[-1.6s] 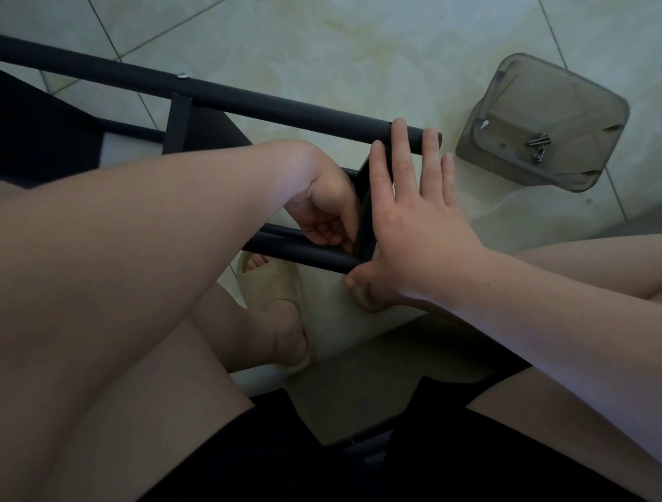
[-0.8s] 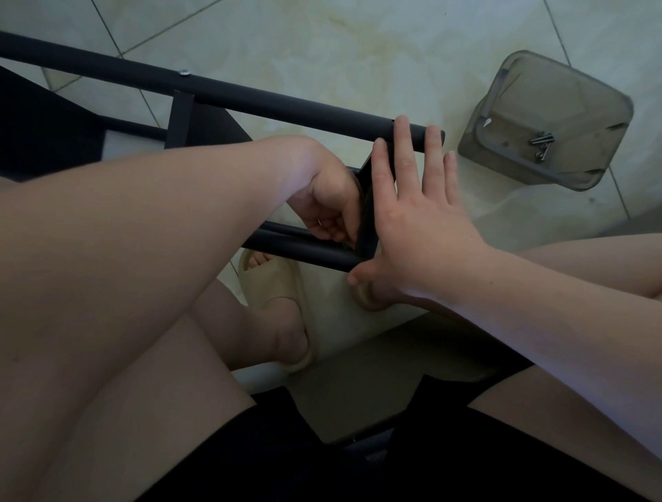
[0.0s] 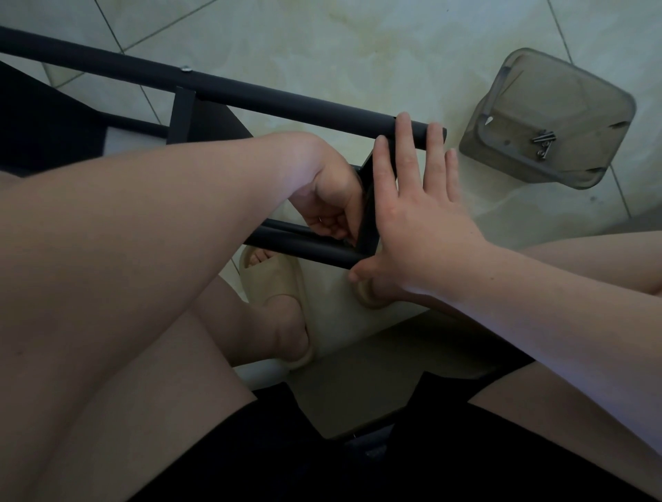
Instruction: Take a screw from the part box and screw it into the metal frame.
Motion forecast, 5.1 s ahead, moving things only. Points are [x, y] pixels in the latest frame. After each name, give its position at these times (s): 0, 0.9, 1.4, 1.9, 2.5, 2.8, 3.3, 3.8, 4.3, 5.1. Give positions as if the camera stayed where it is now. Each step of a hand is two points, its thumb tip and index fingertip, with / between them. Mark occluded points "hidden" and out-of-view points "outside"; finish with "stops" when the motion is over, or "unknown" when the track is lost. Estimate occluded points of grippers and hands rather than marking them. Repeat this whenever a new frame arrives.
left hand: [355, 237]/[368, 241] [351, 236]/[364, 239] [352, 239]/[360, 242] [354, 241]/[360, 244] [354, 240]/[365, 241] [354, 243]/[359, 244] [352, 239]/[362, 241] [352, 238]/[358, 241] [351, 236]/[364, 239] [354, 217]/[367, 220]
right hand: [340, 268]/[383, 130] [339, 267]/[383, 129] [340, 268]/[383, 130] [339, 268]/[383, 129] [338, 268]/[382, 129] [339, 270]/[382, 129] [339, 269]/[382, 128] [339, 269]/[382, 130] [338, 267]/[382, 128] [348, 251]/[379, 105]

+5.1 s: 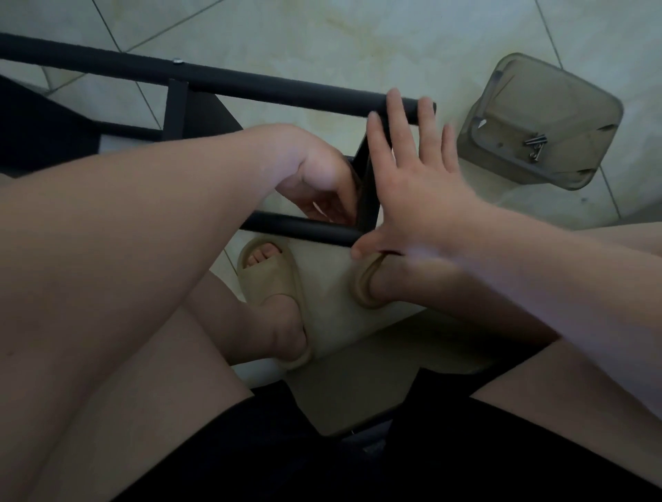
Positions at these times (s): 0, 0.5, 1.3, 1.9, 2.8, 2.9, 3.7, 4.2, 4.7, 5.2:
black metal shelf frame: [191, 117] [178, 69] [216, 99] [226, 94] [213, 47] stops
silver screw: hidden hidden hidden hidden hidden hidden hidden hidden [479, 20] [397, 61]
left hand: [352, 216]/[364, 219] [296, 139]/[287, 104] outside outside [520, 63]/[516, 3] [519, 85]/[512, 37] [493, 110]/[475, 120] [490, 97]/[476, 106] [362, 71]/[337, 87] [336, 35]/[334, 56]
right hand: [346, 249]/[376, 106] [371, 93]/[382, 12] outside outside [566, 71]/[595, 5] [563, 94]/[586, 45] [544, 145]/[536, 140] [568, 81]/[562, 81] [491, 1]/[466, 10] [406, 48]/[391, 45]

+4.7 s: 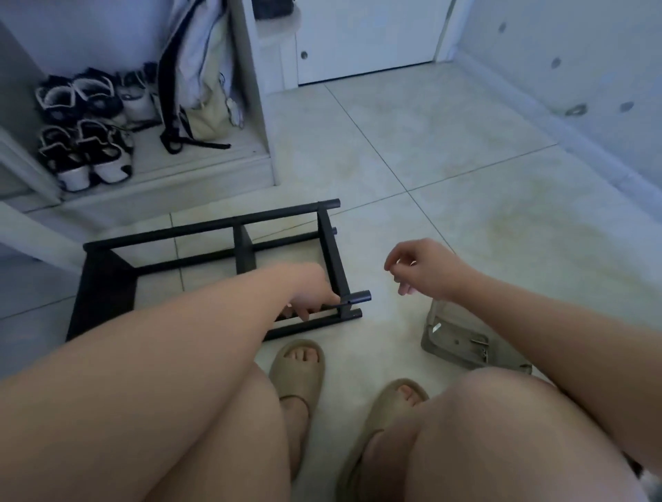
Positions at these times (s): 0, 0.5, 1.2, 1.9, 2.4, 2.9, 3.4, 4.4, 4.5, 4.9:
black metal shelf frame: [244, 264] [244, 264] [243, 273] [247, 276] [251, 275] [256, 274] [261, 271] [370, 250] stops
silver screw: [396, 277] [361, 285] [354, 297] [350, 306] [346, 302] [345, 299] hidden hidden hidden [347, 302]
left hand: [336, 296]/[322, 302] [324, 269]/[323, 279] [344, 284]/[340, 298] [341, 282]/[338, 300] [342, 281]/[337, 301] [342, 280]/[339, 302] [341, 280]/[335, 293] [438, 327]/[433, 317] [435, 328]/[436, 323] [430, 329]/[430, 329]
right hand: [401, 270]/[389, 273] [366, 279]/[356, 277] [359, 306]/[361, 299] [355, 317]/[356, 317] [346, 307]/[347, 306] [347, 303]/[350, 302] [343, 300]/[357, 299] [483, 343]/[479, 331] [487, 347]/[482, 337] [489, 348]/[485, 347]

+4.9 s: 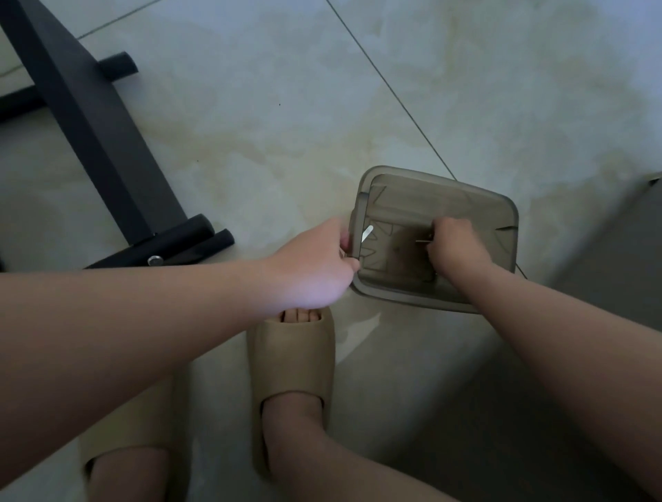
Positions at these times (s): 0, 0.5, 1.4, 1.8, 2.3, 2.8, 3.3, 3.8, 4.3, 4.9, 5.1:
black metal shelf frame: [83, 135] [83, 135] [83, 135] [83, 135] [83, 135] outside outside outside outside outside outside
small silver nut: hidden hidden hidden [346, 181] [76, 198] hidden hidden hidden hidden hidden hidden
left hand: [355, 258]/[354, 261] [356, 258]/[353, 255] [363, 260]/[353, 255] [266, 181]/[287, 216] [58, 149]/[101, 174] [102, 237]/[140, 205] [149, 245]/[163, 241] [174, 281]/[183, 275] [173, 284]/[176, 279] [176, 276]/[181, 271] [180, 276]/[188, 273]
right hand: [443, 244]/[436, 241] [418, 250]/[417, 251] [423, 249]/[422, 245] [354, 190]/[351, 176] [114, 194]/[75, 176] [119, 271]/[168, 242] [146, 293]/[183, 268] [156, 316]/[197, 279] [163, 311]/[125, 152] [162, 308]/[127, 150] [159, 307]/[127, 150]

